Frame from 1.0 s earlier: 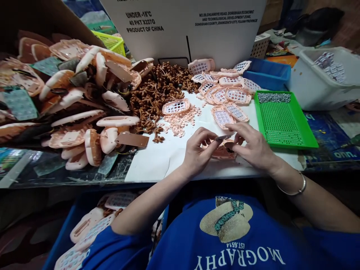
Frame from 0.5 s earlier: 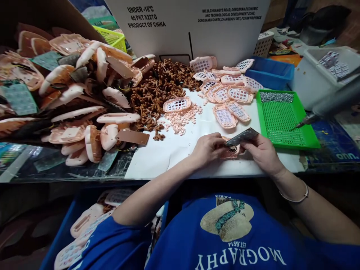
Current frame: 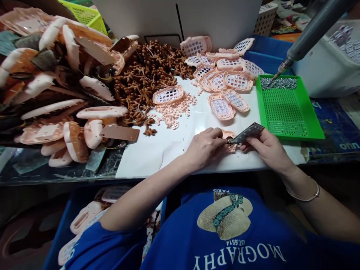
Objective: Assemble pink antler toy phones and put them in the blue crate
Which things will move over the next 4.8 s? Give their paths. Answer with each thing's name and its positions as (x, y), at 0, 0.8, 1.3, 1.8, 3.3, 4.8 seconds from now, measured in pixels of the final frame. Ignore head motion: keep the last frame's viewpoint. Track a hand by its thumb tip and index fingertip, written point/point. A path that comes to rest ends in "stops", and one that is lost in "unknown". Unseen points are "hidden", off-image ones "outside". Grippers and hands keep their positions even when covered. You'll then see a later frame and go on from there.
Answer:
green circuit board: (247, 133) (238, 132) (232, 127) (229, 130) (229, 130) (218, 144)
pink toy phone shell: (224, 142) (221, 141) (220, 140) (219, 140) (220, 140) (217, 149)
left hand: (228, 146)/(225, 146) (227, 149)/(226, 148) (225, 149)/(225, 147) (225, 150)/(226, 147) (226, 150)/(226, 147) (216, 159)/(208, 130)
right hand: (244, 136)/(244, 135) (239, 135)/(239, 130) (234, 128)/(228, 120) (232, 128)/(224, 119) (232, 129)/(224, 120) (221, 147)/(213, 138)

